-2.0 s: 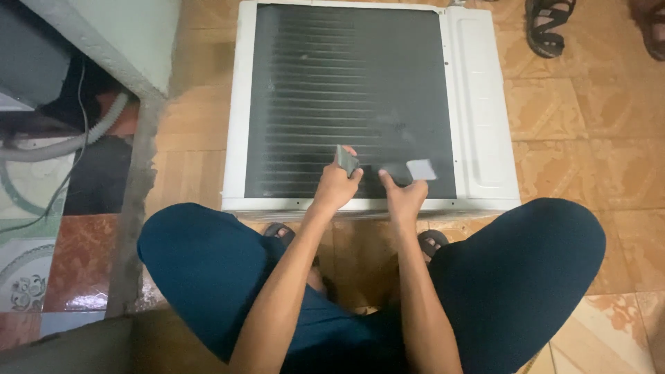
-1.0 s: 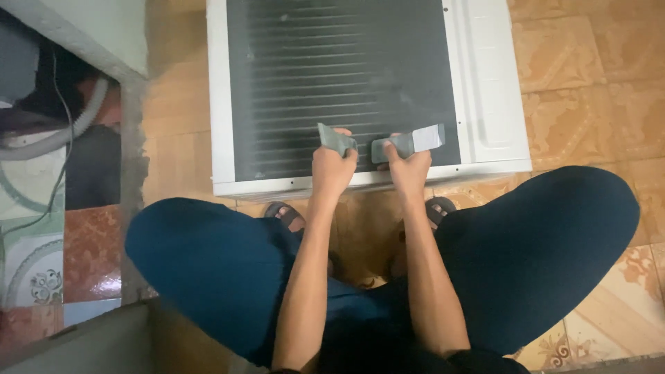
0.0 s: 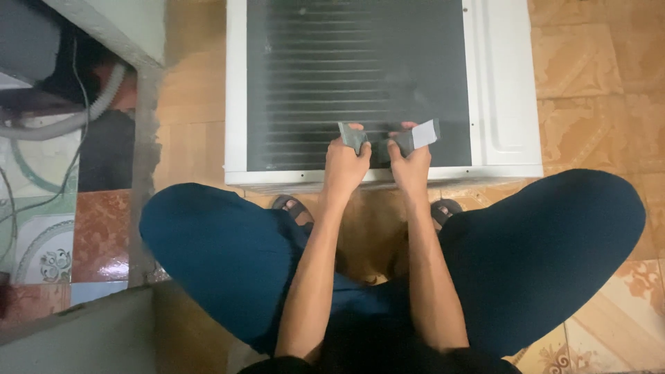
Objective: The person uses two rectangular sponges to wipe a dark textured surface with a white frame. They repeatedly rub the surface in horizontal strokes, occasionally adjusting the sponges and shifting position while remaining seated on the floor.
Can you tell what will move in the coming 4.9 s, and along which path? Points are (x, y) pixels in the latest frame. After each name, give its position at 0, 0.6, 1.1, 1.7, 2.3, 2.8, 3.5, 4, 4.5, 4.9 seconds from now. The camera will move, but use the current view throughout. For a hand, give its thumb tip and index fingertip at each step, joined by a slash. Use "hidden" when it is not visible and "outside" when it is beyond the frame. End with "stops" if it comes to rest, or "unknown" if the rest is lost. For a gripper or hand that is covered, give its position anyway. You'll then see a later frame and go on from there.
greenish-gray rectangular pad: (352, 137) (235, 37) (249, 52) (262, 57) (261, 56) (282, 70) (347, 71) (353, 87) (351, 84) (347, 83)
gray rectangular pad with white patch: (414, 138) (412, 138) (412, 138) (409, 133) (410, 127) (427, 131) (453, 77) (430, 84) (423, 84) (409, 90)
left hand: (366, 143)/(361, 132) (257, 67)/(251, 56) (268, 70)/(269, 77) (277, 72)/(259, 61) (276, 66)/(267, 69) (295, 64)/(300, 72) (362, 72)/(362, 64) (365, 89)/(367, 91) (364, 88)/(365, 84) (357, 77)/(359, 78)
right hand: (392, 144)/(402, 126) (398, 144)/(404, 127) (397, 140)/(400, 128) (397, 135)/(407, 125) (392, 141)/(405, 132) (405, 136)/(408, 125) (425, 83)/(431, 77) (406, 91)/(412, 79) (400, 88)/(410, 82) (394, 95)/(399, 94)

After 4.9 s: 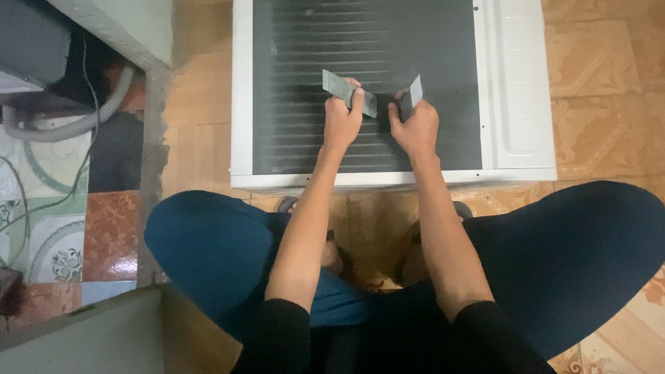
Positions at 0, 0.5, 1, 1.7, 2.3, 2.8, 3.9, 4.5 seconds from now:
greenish-gray rectangular pad: (348, 92) (345, 93) (348, 93) (348, 92) (343, 90) (308, 90) (315, 95) (343, 60)
gray rectangular pad with white patch: (409, 99) (402, 99) (405, 99) (407, 97) (404, 97) (402, 107) (505, 7) outside
left hand: (358, 87)/(360, 87) (349, 84)/(358, 90) (353, 83)/(357, 91) (354, 85)/(358, 89) (346, 82)/(354, 86) (314, 82)/(302, 70) (324, 89)/(318, 78) (361, 64)/(344, 49)
right hand: (394, 104)/(399, 103) (387, 110)/(395, 105) (381, 107)/(394, 90) (392, 96)/(398, 97) (389, 104)/(393, 85) (396, 97)/(391, 91) (473, 18)/(498, 0) outside

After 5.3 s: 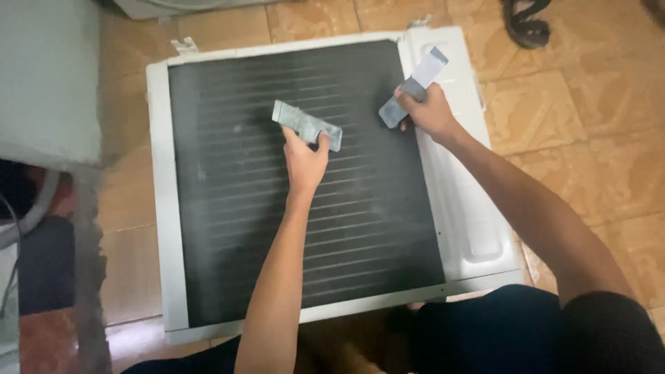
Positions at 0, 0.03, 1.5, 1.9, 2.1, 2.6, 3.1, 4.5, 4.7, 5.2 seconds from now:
gray rectangular pad with white patch: (415, 86) (413, 86) (416, 99) (415, 102) (418, 102) (371, 91) (358, 95) (461, 151) (467, 176) (449, 177)
left hand: (327, 133)/(290, 116) (329, 132)/(290, 115) (333, 134)/(309, 110) (332, 134)/(309, 111) (325, 127)/(297, 117) (326, 132)/(294, 118) (326, 131)/(291, 117) (326, 138)/(292, 122) (325, 138)/(294, 122) (325, 138)/(298, 120)
right hand: (397, 94)/(399, 93) (397, 96)/(397, 93) (405, 102)/(402, 101) (403, 105)/(400, 104) (405, 104)/(402, 104) (361, 106)/(368, 87) (356, 93)/(349, 92) (441, 161)/(437, 147) (449, 189)/(447, 178) (439, 192)/(431, 186)

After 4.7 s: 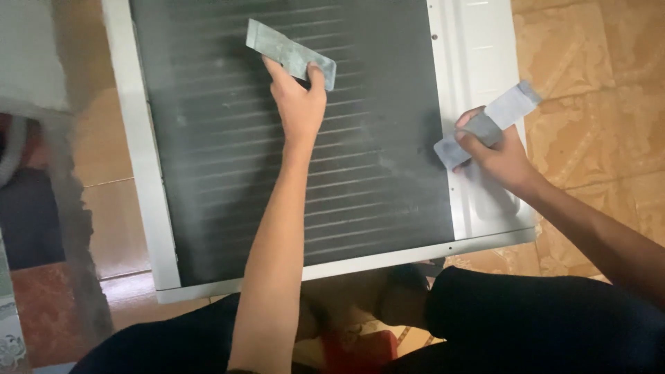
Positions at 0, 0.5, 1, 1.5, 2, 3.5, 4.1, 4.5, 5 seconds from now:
greenish-gray rectangular pad: (291, 55) (292, 57) (295, 53) (297, 59) (324, 89) (353, 110) stops
gray rectangular pad with white patch: (486, 126) (463, 126) (428, 118) (436, 107) (433, 111) (418, 121) stops
left hand: (313, 69)/(272, 46) (313, 70)/(276, 45) (318, 68)/(272, 43) (319, 72)/(274, 47) (336, 112)/(312, 73) (361, 138)/(344, 112) (366, 137)/(353, 112) stops
right hand: (461, 140)/(460, 127) (448, 144)/(440, 136) (406, 142)/(406, 121) (407, 128)/(413, 105) (406, 138)/(412, 110) (399, 139)/(397, 123) stops

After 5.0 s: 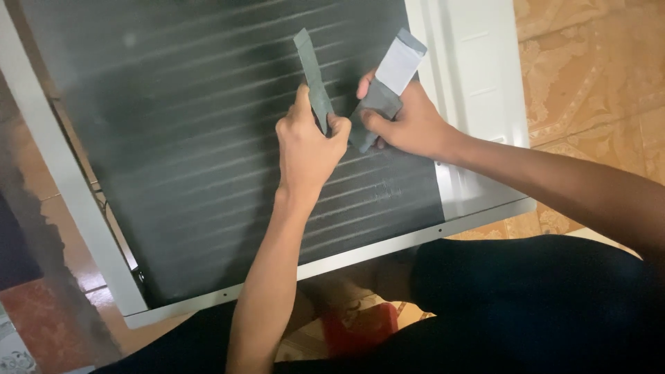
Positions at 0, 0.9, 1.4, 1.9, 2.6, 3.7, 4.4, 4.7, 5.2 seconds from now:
greenish-gray rectangular pad: (315, 83) (319, 83) (315, 81) (319, 81) (304, 84) (217, 73) stops
gray rectangular pad with white patch: (387, 91) (387, 93) (383, 93) (383, 92) (398, 84) (378, 96) (381, 55) (388, 114) (370, 141)
left hand: (329, 117)/(313, 90) (329, 113)/(327, 99) (328, 105)/(334, 98) (327, 104)/(333, 93) (315, 109)/(313, 86) (241, 85)/(213, 68) (247, 85)/(220, 65) stops
right hand: (369, 119)/(362, 94) (368, 116)/(360, 98) (367, 117)/(359, 97) (367, 115)/(359, 96) (380, 112)/(375, 88) (367, 120)/(355, 99) (350, 76)/(363, 36) (369, 144)/(375, 108) (361, 180)/(354, 142)

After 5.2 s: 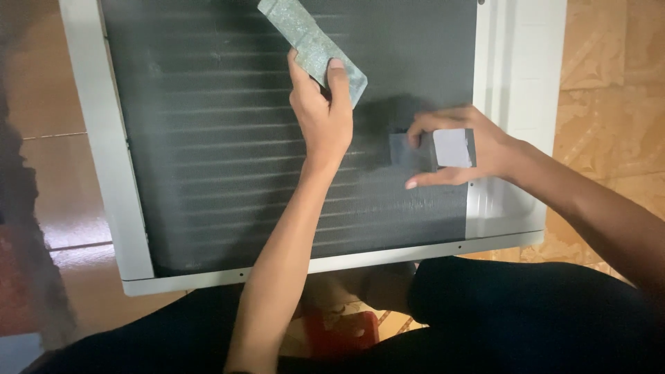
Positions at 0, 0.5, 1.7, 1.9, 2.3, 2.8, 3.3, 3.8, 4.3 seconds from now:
greenish-gray rectangular pad: (312, 47) (316, 46) (324, 57) stops
gray rectangular pad with white patch: (432, 149) (457, 156) (489, 214) (487, 216) (483, 220) (487, 195) (490, 210) (488, 219) (484, 210)
right hand: (412, 184)/(415, 146) (437, 202)/(446, 163) (476, 236)/(494, 223) (474, 239)/(491, 225) (468, 239)/(489, 226) (464, 191)/(478, 186) (475, 227)/(496, 220) (467, 237)/(479, 229) (466, 225)/(472, 218)

